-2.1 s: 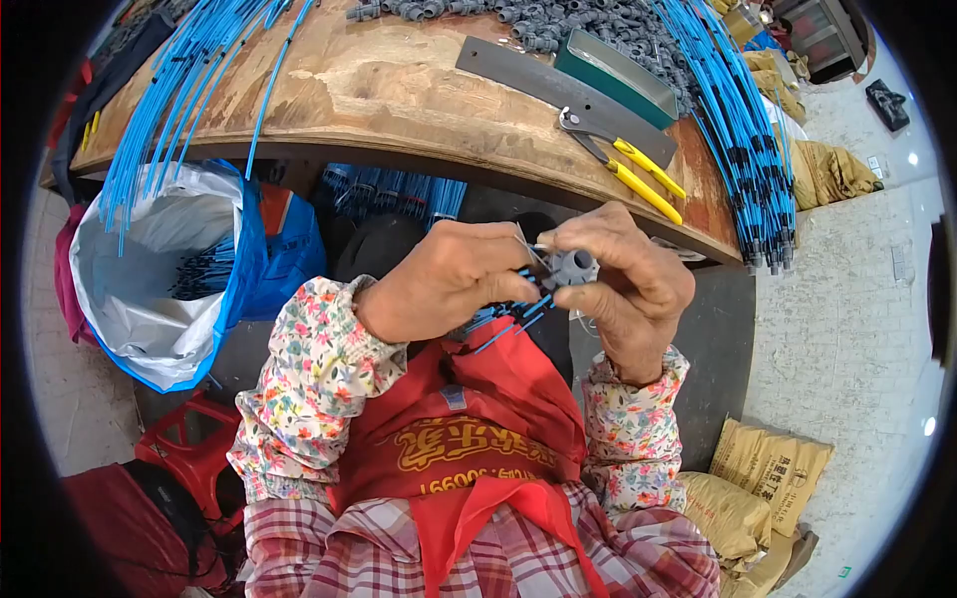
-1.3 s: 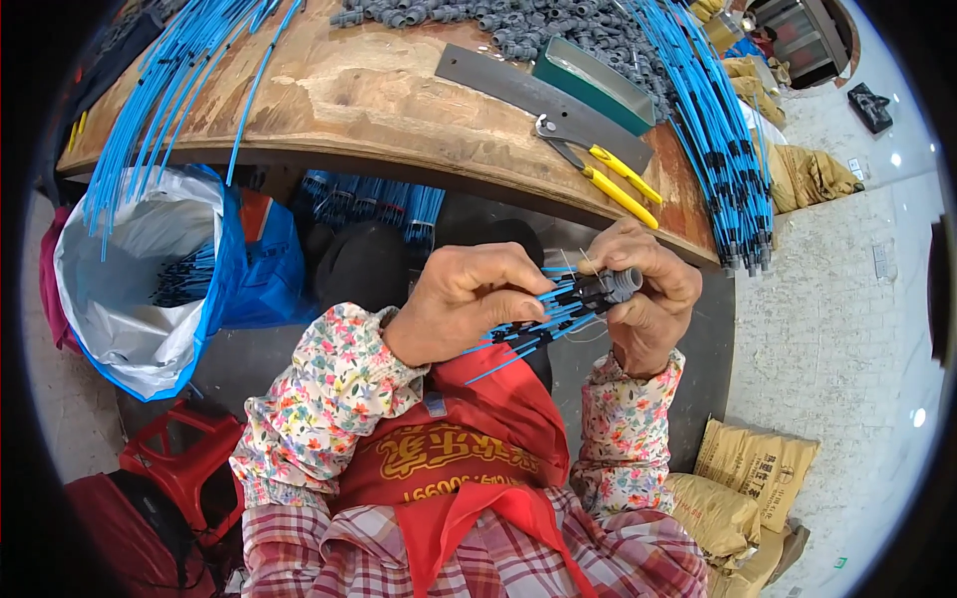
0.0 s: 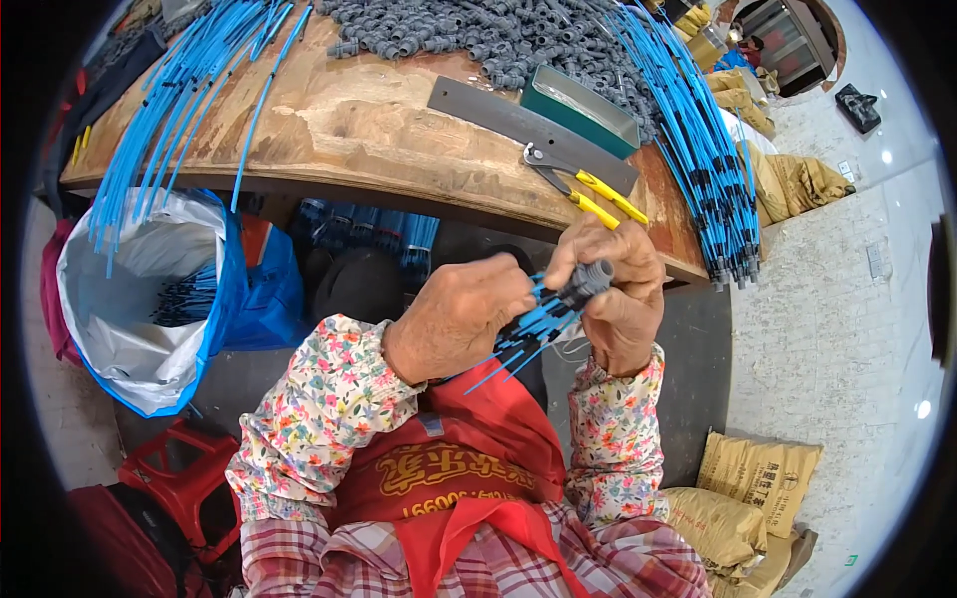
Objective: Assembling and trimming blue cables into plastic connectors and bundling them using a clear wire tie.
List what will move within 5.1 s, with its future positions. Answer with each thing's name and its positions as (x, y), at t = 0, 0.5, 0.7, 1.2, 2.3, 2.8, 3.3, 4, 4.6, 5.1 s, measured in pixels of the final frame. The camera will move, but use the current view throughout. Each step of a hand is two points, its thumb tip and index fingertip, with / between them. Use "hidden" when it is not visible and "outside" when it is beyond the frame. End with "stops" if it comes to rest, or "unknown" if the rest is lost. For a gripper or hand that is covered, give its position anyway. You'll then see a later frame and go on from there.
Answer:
bundle of blue ribs with gray hub: (544, 318) (422, 236) (380, 231) (353, 260) (405, 294) (415, 267) (388, 273) (400, 285) (408, 299) (438, 296)
yellow-handled cutting pliers: (583, 185) (583, 185) (583, 185) (583, 185) (583, 185) (583, 185) (583, 192) (496, 330) (480, 350) (519, 306)
left hand: (520, 312)/(523, 301) (445, 241)/(418, 199) (367, 235)/(390, 211) (310, 194)/(348, 206) (381, 240)/(394, 219) (386, 200)/(397, 186) (397, 214)/(406, 207) (411, 227)/(428, 227) (429, 262)/(449, 253) (465, 255)/(475, 248)
right hand: (597, 305)/(587, 255) (395, 239)/(440, 200) (343, 269)/(401, 200) (383, 302)/(379, 259) (407, 256)/(420, 252) (457, 227)/(473, 216) (600, 212)/(616, 197) (501, 367)/(494, 372) (517, 362)/(472, 383) (515, 359)/(549, 305)

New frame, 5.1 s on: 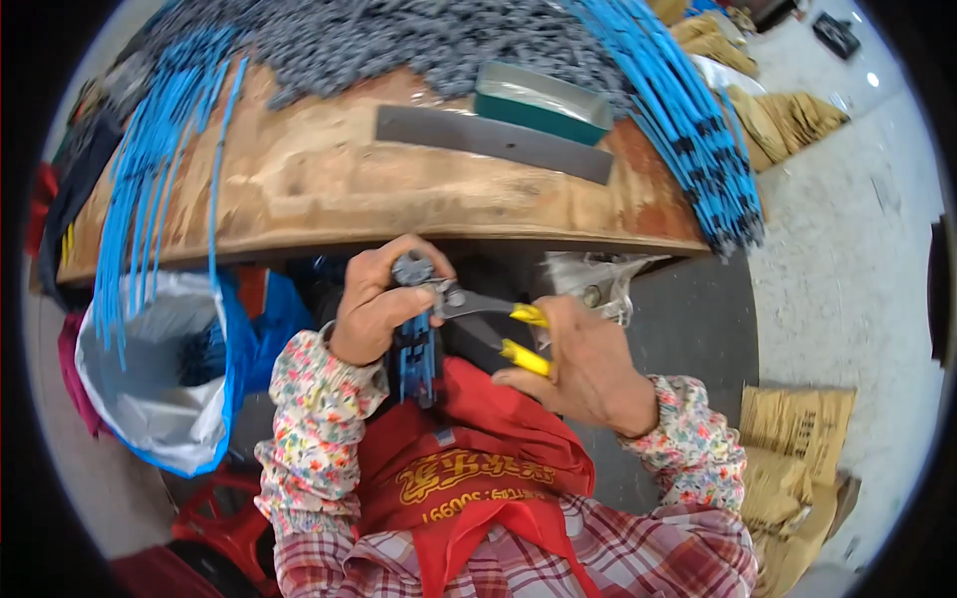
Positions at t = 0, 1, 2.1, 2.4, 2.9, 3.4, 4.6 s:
bundle of blue ribs with gray hub: (416, 338) (433, 357) (430, 350) (427, 343) (420, 347) (420, 354) (436, 361)
yellow-handled cutting pliers: (505, 326) (484, 356) (493, 369) (493, 343) (480, 370) (491, 378) (511, 425)
left hand: (432, 295)/(447, 279) (419, 304)/(433, 285) (430, 316)/(449, 298) (434, 305)/(446, 288) (423, 313)/(446, 304) (433, 329)/(455, 314) (452, 379)/(460, 361)
right hand: (509, 379)/(536, 319) (505, 391)/(533, 351) (539, 424)/(520, 404) (512, 376)/(539, 333) (501, 429)/(504, 398) (520, 395)/(504, 409) (559, 433)/(518, 455)

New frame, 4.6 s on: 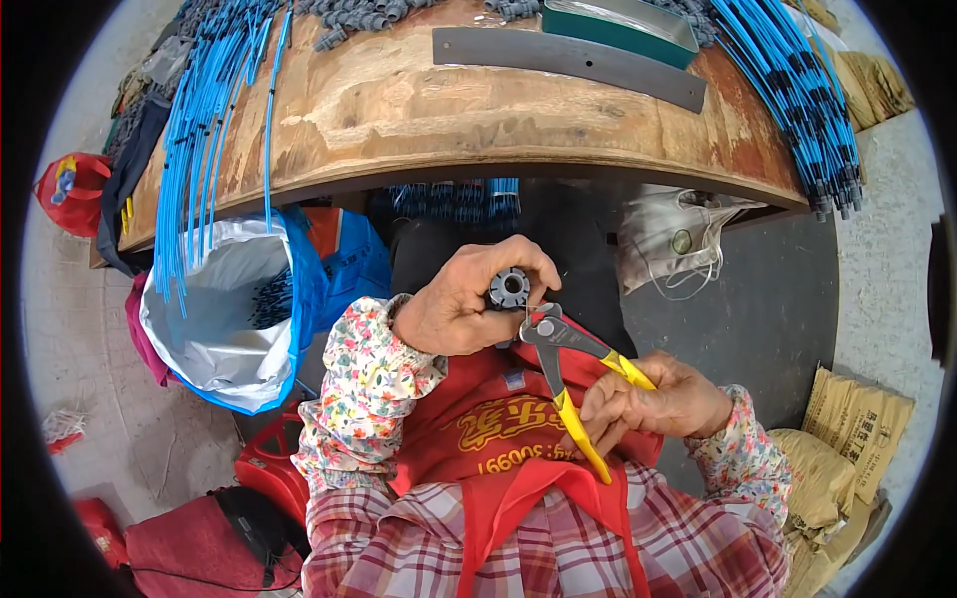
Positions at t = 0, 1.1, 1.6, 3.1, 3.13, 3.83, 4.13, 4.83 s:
bundle of blue ribs with gray hub: (505, 299) (511, 308) (505, 300) (491, 299) (491, 299) (493, 299) (484, 308) (485, 309)
yellow-handled cutting pliers: (583, 377) (615, 350) (591, 368) (592, 352) (589, 352) (590, 334) (558, 356) (559, 357)
left hand: (522, 320)/(532, 299) (540, 333)/(542, 302) (526, 333)/(536, 300) (518, 318)/(536, 286) (517, 321)/(535, 285) (525, 316)/(542, 270) (495, 319)/(525, 284) (499, 316)/(517, 288)
right hand: (633, 393)/(586, 411) (614, 397)/(646, 333) (607, 448)/(602, 389) (607, 425)/(606, 365) (605, 426)/(601, 370) (595, 385)/(618, 325) (574, 432)/(581, 379) (593, 379)/(568, 398)

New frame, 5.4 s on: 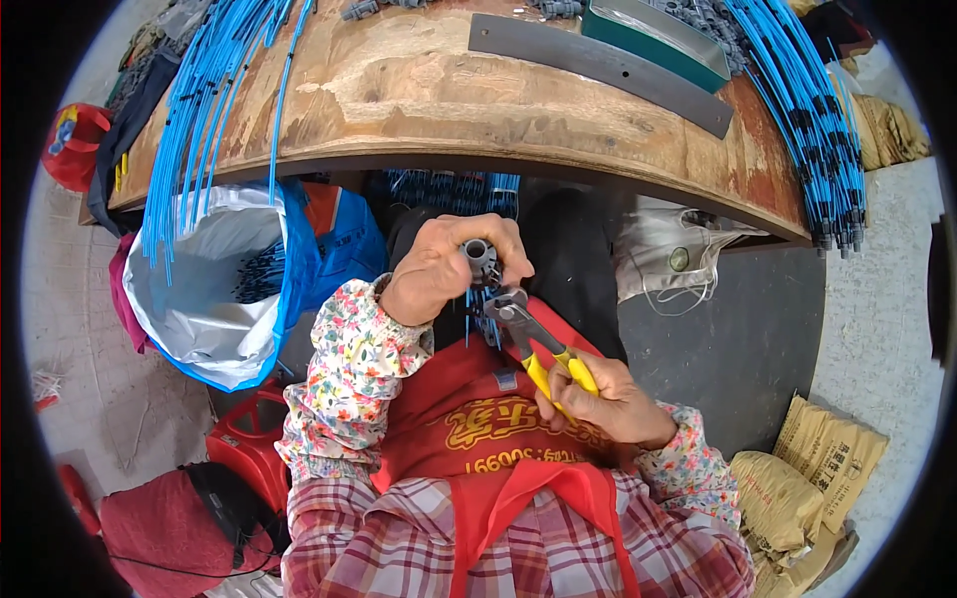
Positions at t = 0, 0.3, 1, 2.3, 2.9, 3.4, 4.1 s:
bundle of blue ribs with gray hub: (481, 303) (483, 303) (524, 311) (499, 294) (470, 297) (467, 289) (508, 311)
yellow-handled cutting pliers: (544, 354) (572, 343) (623, 319) (567, 317) (521, 322) (506, 313) (590, 323)
left hand: (483, 278)/(518, 273) (467, 244)/(519, 275) (557, 217)/(568, 262) (498, 190)/(532, 240) (399, 209)/(486, 240) (396, 193)/(467, 230) (504, 254)/(520, 266)
right hand: (569, 392)/(560, 398) (589, 393)/(584, 383) (627, 370)/(631, 363) (562, 361)/(578, 351) (514, 369)/(530, 351) (505, 358)/(523, 336) (591, 377)/(607, 351)

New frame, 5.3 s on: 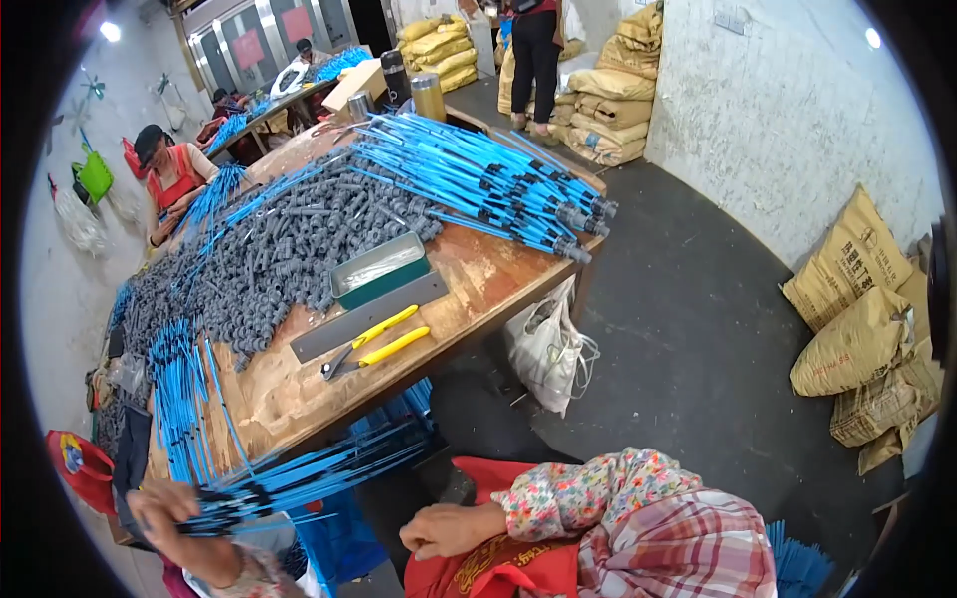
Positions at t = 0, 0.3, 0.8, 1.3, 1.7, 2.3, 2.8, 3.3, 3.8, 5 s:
bundle of blue ribs with gray hub: (307, 478) (330, 484) (553, 423) (503, 366) (398, 416) (371, 447) (357, 491) (346, 531) (360, 524) (377, 497)
left hand: (145, 493)/(168, 513) (109, 508)/(133, 523) (304, 466)/(331, 476) (433, 520)/(442, 513) (444, 496)/(416, 474) (396, 486)/(395, 476) (367, 504)/(388, 506) (351, 531)/(372, 529) (379, 499)/(389, 499) (389, 504)/(403, 505)
right hand: (419, 553)/(422, 544) (413, 566)/(385, 534) (483, 511)/(451, 394) (449, 465)/(456, 442) (409, 494)/(425, 470) (400, 508)/(398, 464) (408, 515)/(389, 460) (434, 550)/(417, 525) (419, 517)/(421, 512) (416, 513)/(426, 503)

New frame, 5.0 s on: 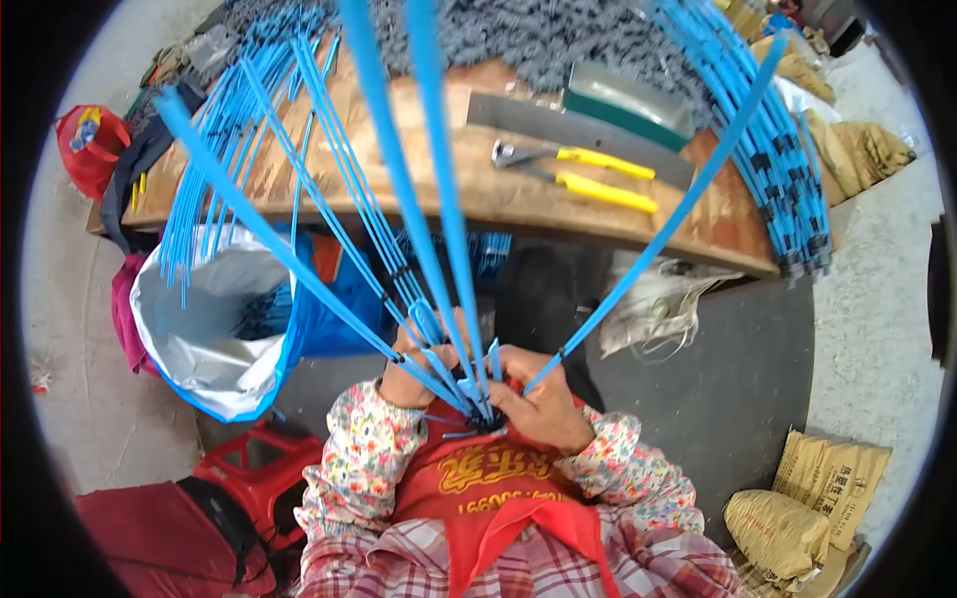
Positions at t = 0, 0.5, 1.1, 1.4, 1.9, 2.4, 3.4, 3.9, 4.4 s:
bundle of blue ribs with gray hub: (441, 336) (450, 314) (443, 307) (434, 303) (376, 319) (404, 349) (347, 386) stops
gray plastic connector: hidden hidden hidden hidden (509, 257) (471, 345) (411, 373) (408, 370) (419, 366)
left hand: (456, 357)/(461, 362) (450, 334)/(458, 337) (435, 323)/(454, 340) (433, 330)/(450, 336) (403, 321)/(434, 329) (428, 351)/(450, 355) (389, 380)/(415, 354) (393, 391)/(411, 348) (400, 385)/(422, 350)
right hand: (479, 387)/(491, 378) (600, 277)/(588, 288) (674, 70)/(678, 72) (673, 63)/(681, 63) (529, 282)/(533, 274) (478, 375)/(479, 362) (433, 409)/(436, 397) (426, 398)/(438, 395) (435, 387)/(451, 382)

